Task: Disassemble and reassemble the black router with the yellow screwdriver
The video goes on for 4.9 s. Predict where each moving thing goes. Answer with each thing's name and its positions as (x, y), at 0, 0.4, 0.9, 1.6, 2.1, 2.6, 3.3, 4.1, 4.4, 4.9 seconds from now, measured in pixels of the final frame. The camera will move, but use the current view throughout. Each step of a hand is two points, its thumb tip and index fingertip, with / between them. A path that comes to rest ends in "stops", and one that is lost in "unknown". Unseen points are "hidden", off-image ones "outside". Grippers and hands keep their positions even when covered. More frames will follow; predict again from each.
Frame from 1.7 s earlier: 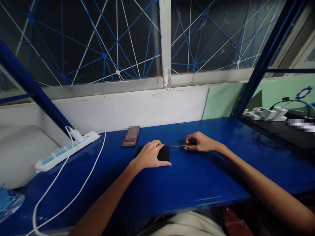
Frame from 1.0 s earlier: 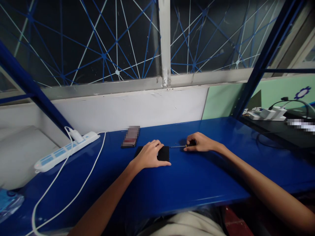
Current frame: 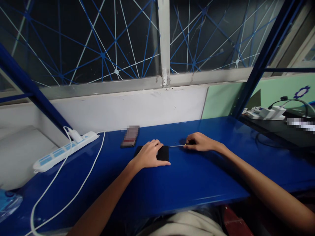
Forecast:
yellow and black screwdriver: (187, 145) (187, 145) (186, 145) (188, 144) (191, 139) (191, 139) (192, 138) (188, 148) stops
left hand: (171, 165)/(166, 147) (171, 165)/(165, 147) (171, 164)/(169, 145) (177, 170)/(176, 150) (177, 170)/(176, 150) (171, 163)/(173, 144) (174, 157)/(172, 143) (169, 156)/(168, 141) stops
right hand: (185, 147)/(189, 148) (185, 151)/(187, 147) (182, 148)/(189, 149) (184, 148)/(191, 149) (187, 142)/(194, 144) (188, 141)/(195, 144) (188, 140)/(197, 144) (183, 148)/(194, 153) (183, 149)/(195, 152) (183, 148)/(192, 153)

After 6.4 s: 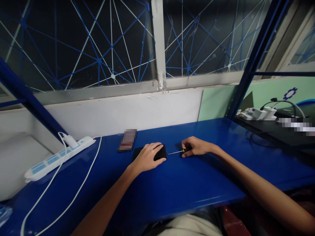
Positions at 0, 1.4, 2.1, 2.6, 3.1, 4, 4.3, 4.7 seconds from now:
right hand: (183, 158)/(187, 152) (182, 150)/(187, 153) (184, 159)/(186, 154) (183, 152)/(188, 154) (184, 159)/(184, 152) (184, 156)/(187, 150) (183, 153)/(186, 150) (183, 151)/(187, 151)

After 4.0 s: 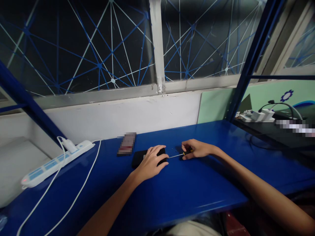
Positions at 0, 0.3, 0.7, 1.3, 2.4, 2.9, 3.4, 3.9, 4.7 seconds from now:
yellow and black screwdriver: (185, 153) (185, 153) (186, 151) (187, 149) (188, 149) (191, 143) (191, 143) (190, 146) hidden
black router casing: (149, 157) (149, 158) (148, 157) (148, 158) (148, 158) (149, 158) (152, 155) (160, 154) (157, 154)
left hand: (167, 163)/(170, 159) (166, 162)/(169, 159) (168, 162)/(172, 160) (171, 166)/(174, 159) (171, 167)/(174, 157) (171, 166)/(174, 152) (161, 162)/(162, 150) (171, 160)/(171, 148) (156, 164)/(154, 153)
right hand: (184, 160)/(187, 153) (183, 156)/(186, 153) (184, 155)/(187, 154) (185, 152)/(189, 152) (185, 153)/(189, 154) (188, 147)/(194, 147) (190, 146)/(197, 147) (186, 147)/(190, 145) (169, 154)/(169, 142)

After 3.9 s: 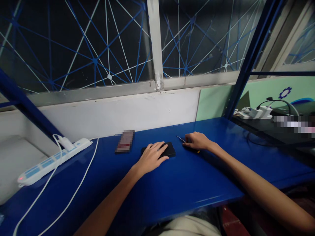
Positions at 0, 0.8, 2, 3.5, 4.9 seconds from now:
router base plate with green circuit board: hidden (155, 152) (155, 153) (156, 156) (157, 163)
left hand: (169, 157)/(169, 146) (154, 161)/(152, 150) (148, 162)/(147, 155) (148, 167)/(148, 152) (150, 169)/(145, 161)
right hand: (184, 144)/(188, 142) (167, 152)/(167, 140) (168, 163)/(165, 150) (169, 167)/(164, 147) (173, 175)/(168, 154)

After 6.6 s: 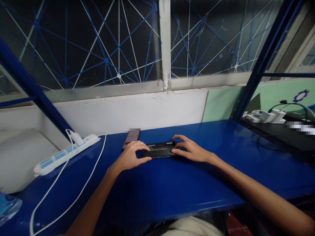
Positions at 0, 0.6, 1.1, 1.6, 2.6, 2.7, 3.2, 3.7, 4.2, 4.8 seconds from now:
yellow and black screwdriver: (194, 144) (194, 144) (194, 144) (194, 144) (194, 144) (194, 144) (194, 144) (194, 144) (196, 147) (187, 129)
router base plate with green circuit board: (159, 154) (161, 153) (162, 154) (163, 154) (168, 168) (167, 168) (166, 165) (163, 162) stops
left hand: (152, 158)/(151, 153) (150, 152)/(152, 147) (150, 148)/(151, 145) (150, 148)/(151, 145) (155, 160)/(155, 165) (154, 160)/(155, 164) (153, 158)/(154, 160) (151, 153)/(152, 157) (151, 154)/(152, 157) (151, 150)/(147, 150)
right hand: (174, 152)/(174, 153) (175, 149)/(172, 144) (174, 147)/(174, 145) (175, 147)/(174, 144) (177, 157)/(177, 158) (177, 158)/(177, 159) (175, 156)/(174, 155) (187, 139)/(189, 139) (195, 148)/(198, 147) (190, 132)/(189, 129)

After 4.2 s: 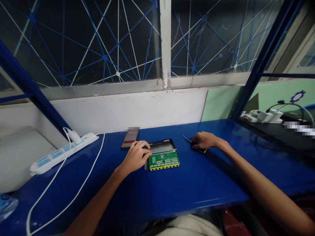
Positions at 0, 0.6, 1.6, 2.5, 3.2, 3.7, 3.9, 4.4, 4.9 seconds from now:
yellow and black screwdriver: (195, 146) (187, 127) (184, 125) (182, 135) (182, 137) (181, 138) (180, 138) (184, 139) (183, 139)
left hand: (150, 152)/(151, 156) (150, 149)/(147, 149) (160, 160)/(156, 156) (176, 150)/(179, 150) (174, 150)/(178, 151) stops
right hand: (194, 147)/(197, 146) (189, 131)/(188, 128) (176, 123)/(178, 120) (172, 133)/(174, 128) (171, 135)/(172, 131) (169, 138)/(171, 131) (169, 138)/(171, 130) (169, 138)/(169, 132) (169, 138)/(169, 133)

